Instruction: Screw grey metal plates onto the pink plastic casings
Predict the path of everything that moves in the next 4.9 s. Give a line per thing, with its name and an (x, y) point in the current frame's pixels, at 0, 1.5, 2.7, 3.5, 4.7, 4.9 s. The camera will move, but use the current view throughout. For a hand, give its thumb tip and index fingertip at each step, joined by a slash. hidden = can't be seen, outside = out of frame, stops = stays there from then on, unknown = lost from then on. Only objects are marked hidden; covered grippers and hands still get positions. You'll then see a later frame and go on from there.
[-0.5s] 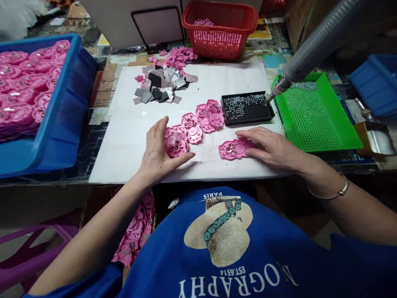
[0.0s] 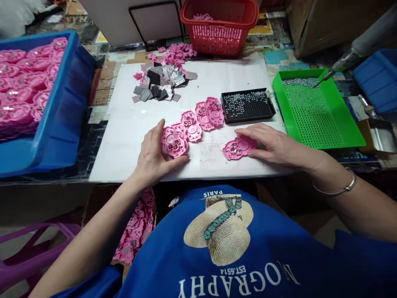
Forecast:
stack of pink plastic casings: (174, 142) (147, 148) (159, 147) (158, 151) (145, 148) (145, 148)
pink plastic casing: (191, 127) (177, 142) (194, 141) (207, 142) (218, 153) (218, 153)
pink plastic casing: (205, 117) (205, 117) (205, 117) (205, 117) (201, 124) (199, 128)
left hand: (187, 159)/(165, 119) (165, 165)/(144, 118) (175, 167)/(169, 130) (181, 172)/(174, 132) (197, 133)/(203, 105) (195, 134)/(199, 107)
right hand: (246, 151)/(234, 132) (183, 154)/(173, 146) (209, 155)/(205, 158) (217, 150)/(207, 132) (211, 127)/(214, 132) (207, 129)/(210, 133)

